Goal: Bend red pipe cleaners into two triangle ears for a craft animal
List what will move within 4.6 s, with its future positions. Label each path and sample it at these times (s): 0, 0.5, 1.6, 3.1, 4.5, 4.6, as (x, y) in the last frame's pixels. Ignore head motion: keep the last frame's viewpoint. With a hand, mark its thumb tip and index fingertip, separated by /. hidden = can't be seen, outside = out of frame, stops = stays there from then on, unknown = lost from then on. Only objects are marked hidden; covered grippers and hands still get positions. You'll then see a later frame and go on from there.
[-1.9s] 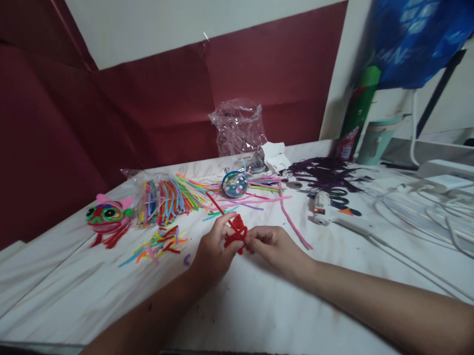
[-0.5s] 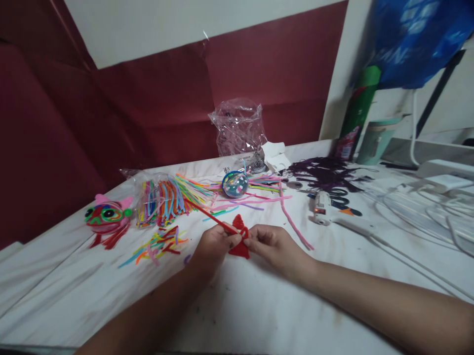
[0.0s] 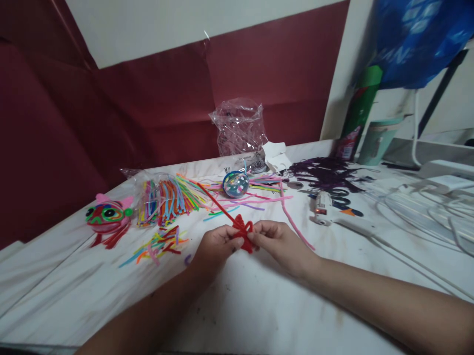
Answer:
red pipe cleaner triangle with long tail: (244, 237) (244, 238) (241, 242) (247, 248) (235, 243) (239, 247)
left hand: (246, 241)/(245, 242) (245, 243)/(245, 244) (241, 232)/(245, 242) (246, 250)/(246, 258) (235, 236)/(233, 242) (241, 240)/(240, 247)
right hand: (246, 234)/(253, 244) (248, 241)/(255, 247) (246, 242)/(253, 247) (249, 234)/(247, 236) (247, 241)/(244, 250) (244, 244)/(245, 253)

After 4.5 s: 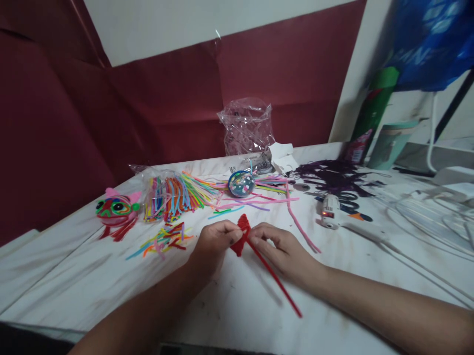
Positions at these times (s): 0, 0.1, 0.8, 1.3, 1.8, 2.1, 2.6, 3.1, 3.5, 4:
red pipe cleaner triangle with long tail: (241, 241) (245, 245) (248, 253) (249, 252) (245, 233) (248, 229) (246, 229) (249, 236) (251, 238) (251, 241)
left hand: (242, 234)/(240, 240) (247, 238)/(246, 244) (252, 242)/(247, 250) (250, 238)/(245, 248) (238, 221)/(243, 233) (243, 229)/(244, 236) (242, 231)/(241, 235) (247, 236)/(246, 241) (247, 238)/(246, 242) (250, 238)/(250, 244)
right hand: (254, 239)/(251, 248) (251, 242)/(251, 251) (255, 249)/(260, 253) (253, 240)/(261, 249) (251, 239)/(257, 247) (254, 237)/(261, 244) (254, 230)/(255, 235) stops

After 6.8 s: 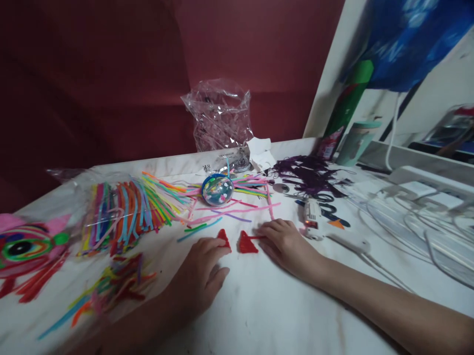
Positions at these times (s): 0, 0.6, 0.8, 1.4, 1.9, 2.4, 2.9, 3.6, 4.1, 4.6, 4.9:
red pipe cleaner triangle with long tail: (247, 244) (246, 272) (245, 277) (250, 289) (249, 288) (250, 287) (252, 302) (252, 278) (248, 298) (256, 307) (258, 306)
left hand: (224, 268)/(233, 254) (238, 277)/(240, 278) (241, 279)/(242, 288) (242, 286)/(245, 299) (239, 287)/(245, 298) (243, 287)/(247, 293) (245, 291)/(244, 309) (251, 292)/(251, 298) (247, 290)/(245, 308) (251, 313)/(253, 325) (256, 309)/(256, 321)
right hand: (263, 240)/(258, 237) (269, 258)/(263, 262) (269, 266)/(264, 272) (262, 282)/(268, 297) (262, 286)/(263, 297) (264, 289)/(270, 305) (259, 293)/(266, 304) (259, 274)/(264, 282) (270, 306)/(252, 299) (257, 294)/(268, 304) (257, 297)/(269, 305)

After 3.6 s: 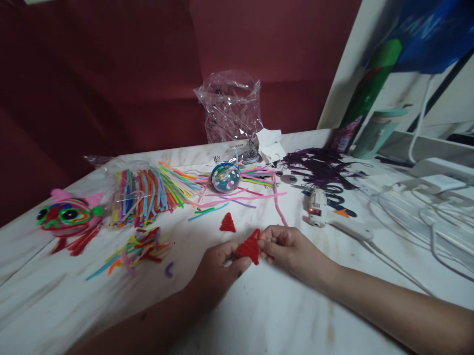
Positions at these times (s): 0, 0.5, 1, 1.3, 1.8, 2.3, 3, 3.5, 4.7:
red pipe cleaner triangle with long tail: (250, 248) (245, 262) (252, 270) (253, 269) (260, 277) (242, 254) (240, 255) (234, 255) (239, 247)
left hand: (248, 259)/(248, 265) (245, 258)/(242, 271) (247, 275)/(248, 284) (252, 272)/(251, 281) (255, 271)/(256, 284) (242, 249)/(240, 255) (235, 249)/(236, 257) (228, 248)/(230, 257) (236, 250)/(239, 260)
right hand: (255, 244)/(261, 253) (262, 267)/(248, 261) (253, 258)/(262, 269) (253, 261)/(263, 270) (255, 252)/(269, 263) (256, 244)/(266, 259) (246, 257)/(257, 274) (242, 256)/(247, 274) (245, 254)/(256, 276)

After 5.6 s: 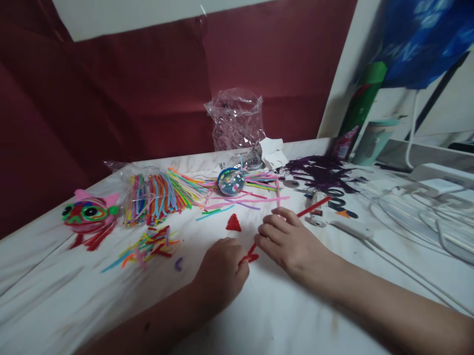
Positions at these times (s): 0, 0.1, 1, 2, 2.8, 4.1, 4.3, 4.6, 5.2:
left hand: (240, 259)/(239, 271) (244, 260)/(242, 270) (252, 264)/(246, 276) (248, 254)/(250, 265) (242, 241)/(242, 248) (246, 245)/(247, 250) (245, 243)/(245, 250) (248, 257)/(249, 264) (241, 247)/(243, 251)
right hand: (263, 242)/(259, 247) (267, 245)/(257, 246) (249, 251)/(258, 257) (254, 245)/(256, 251) (247, 252)/(260, 261) (245, 250)/(252, 263) (245, 251)/(251, 262) (251, 244)/(255, 251) (259, 262)/(245, 260)

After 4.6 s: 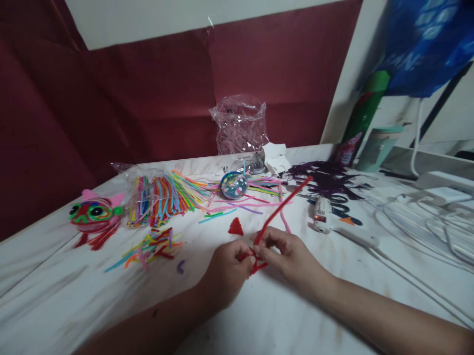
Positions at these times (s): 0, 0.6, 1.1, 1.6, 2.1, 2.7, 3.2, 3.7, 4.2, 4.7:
red pipe cleaner triangle with long tail: (256, 260) (247, 256) (248, 249) (254, 254) (254, 255) (252, 257) (246, 251) (245, 249) (248, 246) (245, 246)
left hand: (251, 260)/(252, 267) (244, 251)/(247, 254) (242, 245)/(243, 248) (249, 248)/(250, 259) (248, 244)/(251, 257) (251, 251)/(250, 258) (243, 245)/(244, 255) (238, 232)/(247, 250) (251, 251)/(251, 253) (248, 251)/(246, 256)
right hand: (254, 247)/(258, 255) (262, 266)/(248, 263) (252, 246)/(254, 263) (250, 257)/(261, 266) (252, 258)/(263, 265) (259, 241)/(259, 252) (260, 232)/(261, 255) (253, 253)/(260, 263) (254, 253)/(258, 261) (258, 255)/(256, 261)

